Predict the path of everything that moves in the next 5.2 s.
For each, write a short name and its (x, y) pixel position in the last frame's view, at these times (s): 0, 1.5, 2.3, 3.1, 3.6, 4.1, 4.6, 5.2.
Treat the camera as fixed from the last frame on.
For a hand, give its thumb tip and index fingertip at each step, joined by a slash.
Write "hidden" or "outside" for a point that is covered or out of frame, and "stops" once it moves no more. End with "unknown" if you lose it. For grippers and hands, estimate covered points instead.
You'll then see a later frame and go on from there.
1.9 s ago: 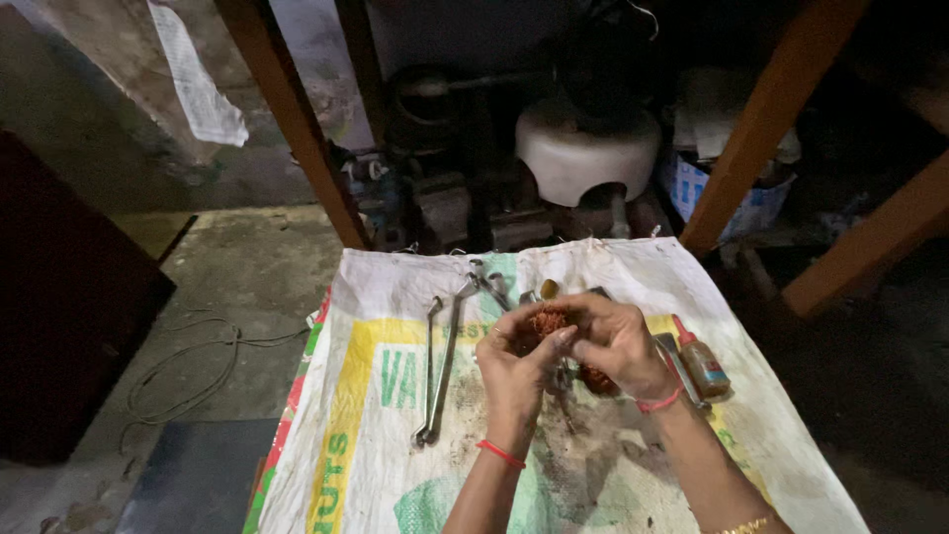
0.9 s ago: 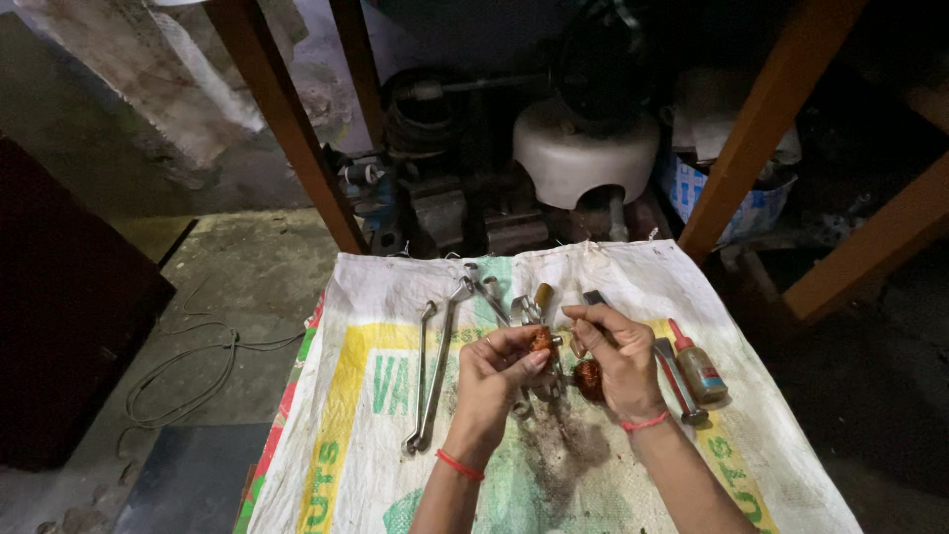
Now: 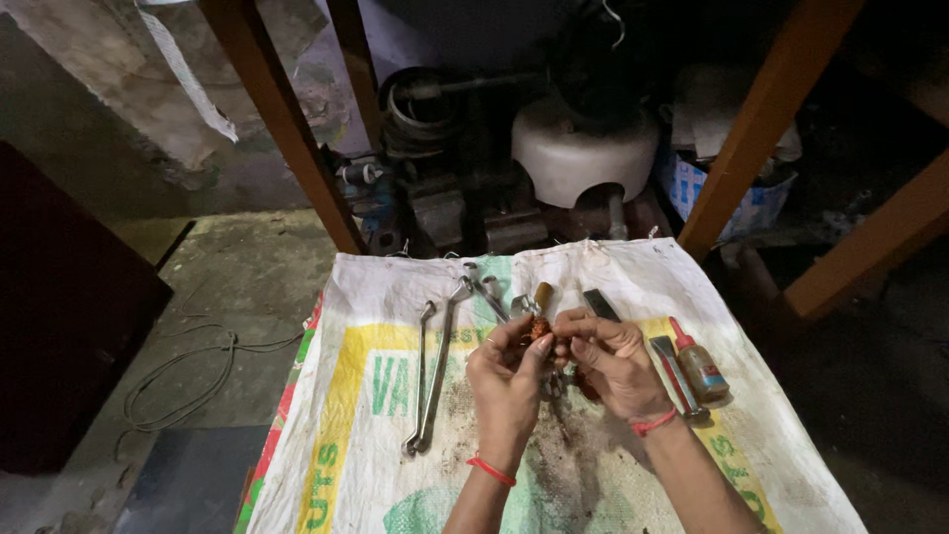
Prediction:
small copper wire bundle: (540, 331) (506, 308) (482, 276) (492, 301) (517, 334) (519, 317) (521, 329) (424, 324)
metal fan stator with shaft: (549, 365) (532, 348) (533, 355) (538, 366) (545, 364) (534, 349) stops
left hand: (544, 338)/(537, 315) (486, 306)/(495, 289) (464, 274)/(478, 255) (475, 290)/(492, 283) (497, 329)/(508, 318) (505, 312)/(497, 288) (529, 333)/(521, 319) (430, 328)/(415, 305)
right hand: (577, 345)/(565, 329) (549, 338)/(551, 329) (554, 342)/(560, 346) (564, 350)/(562, 358) (572, 340)/(571, 331) (543, 317)/(531, 279) (568, 321)/(562, 328) (677, 326)/(681, 336)

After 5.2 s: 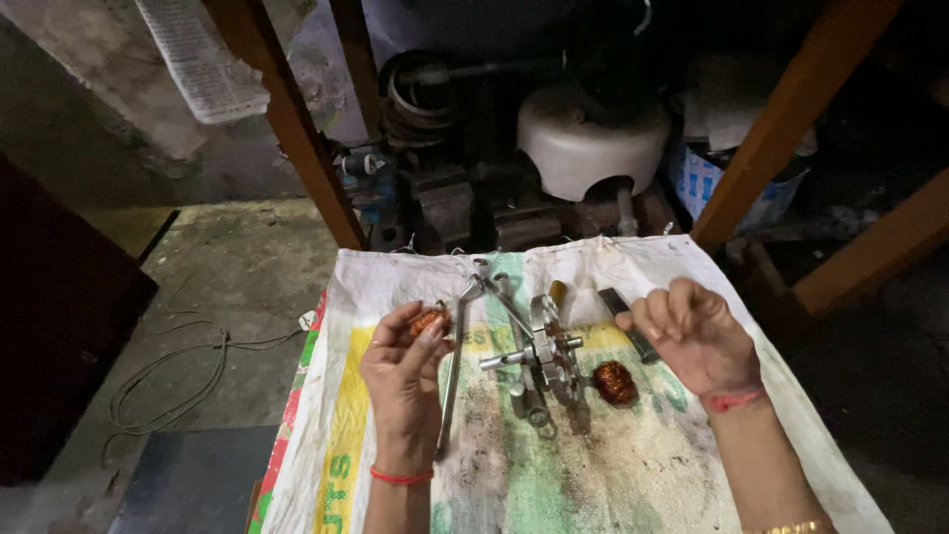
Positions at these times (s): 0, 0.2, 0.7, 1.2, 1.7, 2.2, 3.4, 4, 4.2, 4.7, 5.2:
small copper wire bundle: (429, 322) (496, 317) (533, 314) (532, 323) (528, 320) (536, 326) (524, 354) (385, 360) (341, 362) (232, 367) (534, 343)
left hand: (435, 326)/(419, 302) (505, 327)/(489, 296) (544, 333)/(536, 295) (523, 321)/(535, 303) (540, 326)/(545, 303) (528, 325)/(543, 300) (549, 352)/(530, 337) (434, 307)/(438, 314) (398, 296)/(401, 304) (239, 329)/(246, 344) (533, 335)/(536, 326)
right hand: (689, 324)/(692, 333) (654, 347)/(631, 344) (581, 304)/(576, 321) (707, 255)/(695, 272) (638, 309)/(633, 283) (573, 328)/(539, 288) (615, 308)/(606, 316) (733, 312)/(724, 311) (723, 330)/(718, 332) (698, 318)/(690, 319) (591, 331)/(577, 301)

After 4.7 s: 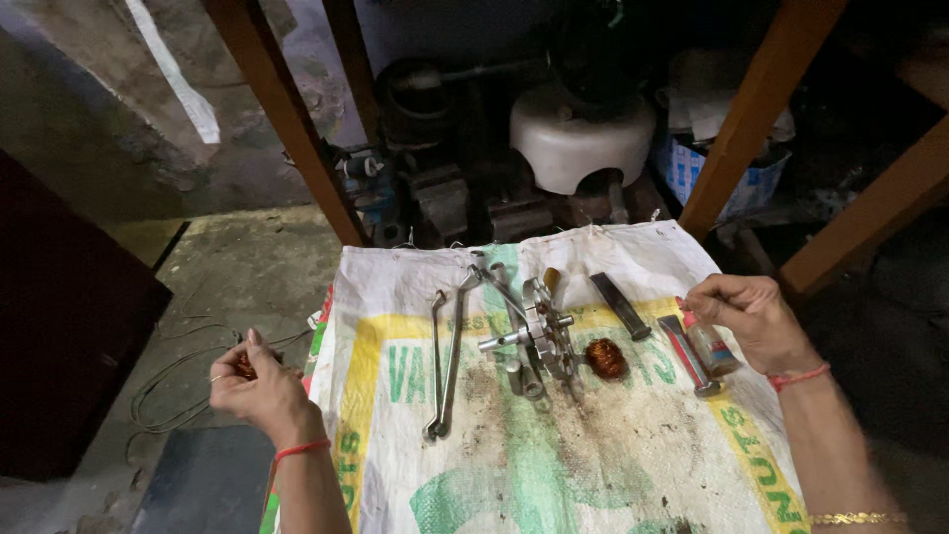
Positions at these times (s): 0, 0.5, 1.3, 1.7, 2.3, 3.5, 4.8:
small copper wire bundle: (246, 365) (532, 331) (551, 329) (569, 343) (577, 344) (571, 334) (579, 341)
left hand: (251, 329)/(258, 343) (531, 322)/(534, 314) (546, 327)/(548, 312) (574, 343)/(577, 326) (585, 359)/(578, 312) (569, 339)/(576, 315) (571, 349)/(573, 330)
right hand: (692, 304)/(685, 305) (586, 316)/(572, 289) (576, 366)/(570, 359) (591, 344)/(599, 349) (588, 325)/(576, 327) (582, 314)/(596, 320) (582, 301)/(590, 308)

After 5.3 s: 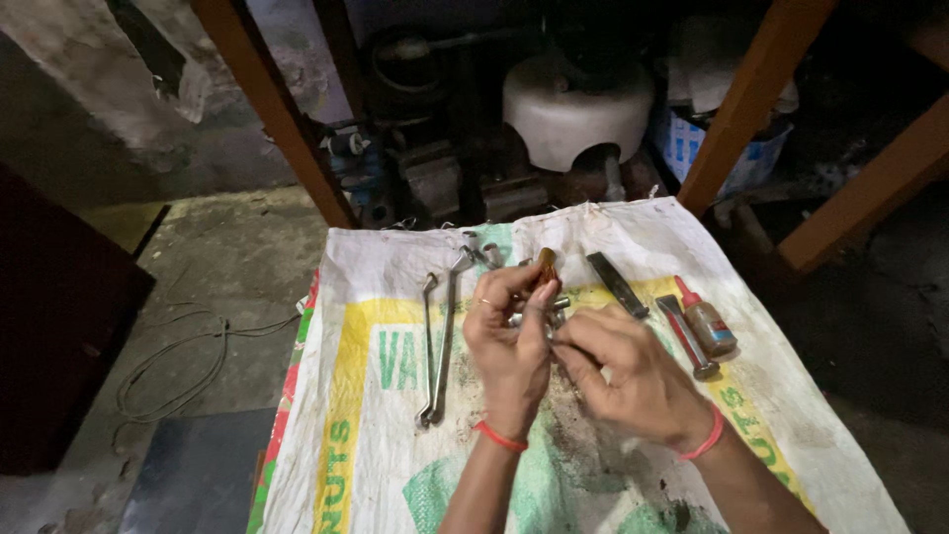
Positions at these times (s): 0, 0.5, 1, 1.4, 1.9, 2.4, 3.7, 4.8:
small copper wire bundle: (543, 282) (579, 318) (541, 299) (581, 318) (527, 284) (593, 327) (572, 313) (580, 320)
left hand: (548, 287)/(545, 267) (560, 322)/(560, 299) (532, 299)/(526, 277) (576, 332)/(579, 310) (514, 286)/(510, 264) (581, 329)/(585, 314) (569, 315)/(574, 298) (576, 321)/(581, 310)
right hand: (560, 351)/(571, 353) (586, 300)/(581, 308) (559, 367)/(569, 377) (598, 274)/(601, 285) (559, 355)/(562, 361) (594, 284)/(594, 295) (587, 302)/(591, 301) (588, 311)/(591, 310)

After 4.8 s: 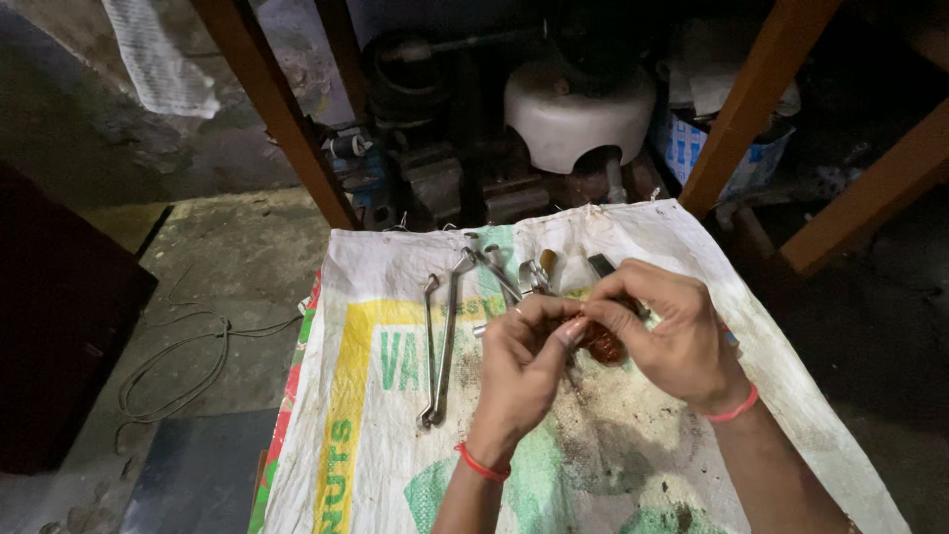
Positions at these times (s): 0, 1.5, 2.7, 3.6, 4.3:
small copper wire bundle: (581, 322) (556, 340) (581, 296) (565, 300) (567, 306)
metal fan stator with shaft: (535, 288) (535, 288) (535, 288) (540, 309) (547, 318)
left hand: (578, 323)/(583, 312) (552, 321)/(560, 322) (559, 309)/(558, 289) (560, 350)/(506, 319) (558, 366)/(515, 312)
right hand: (590, 313)/(593, 312) (565, 332)/(567, 328) (577, 315)/(583, 271) (569, 307)/(563, 285) (572, 308)/(565, 289)

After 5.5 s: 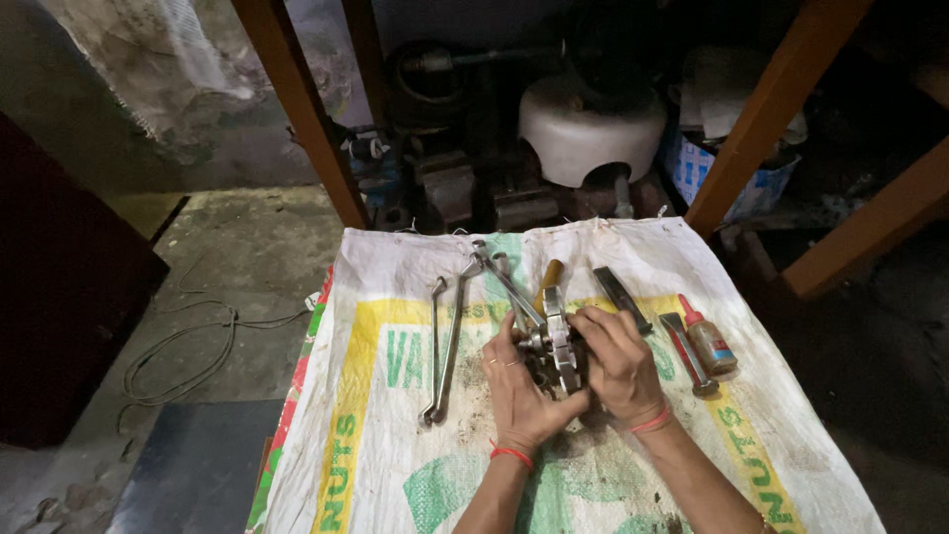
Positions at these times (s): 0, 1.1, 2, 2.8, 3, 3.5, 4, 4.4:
metal fan stator with shaft: (559, 341) (576, 345) (583, 339) (572, 348) (572, 352) (555, 350) stops
left hand: (580, 386)/(506, 311) (558, 391)/(470, 316) (516, 375)/(507, 360) (519, 372)/(507, 358) (516, 379)/(502, 347) (518, 376)/(484, 318) (515, 372)/(486, 348) (523, 371)/(486, 334)
right hand: (598, 343)/(578, 313) (583, 351)/(587, 318) (606, 340)/(598, 314) (604, 346)/(590, 323) (603, 352)/(591, 329) (592, 354)/(579, 329) stops

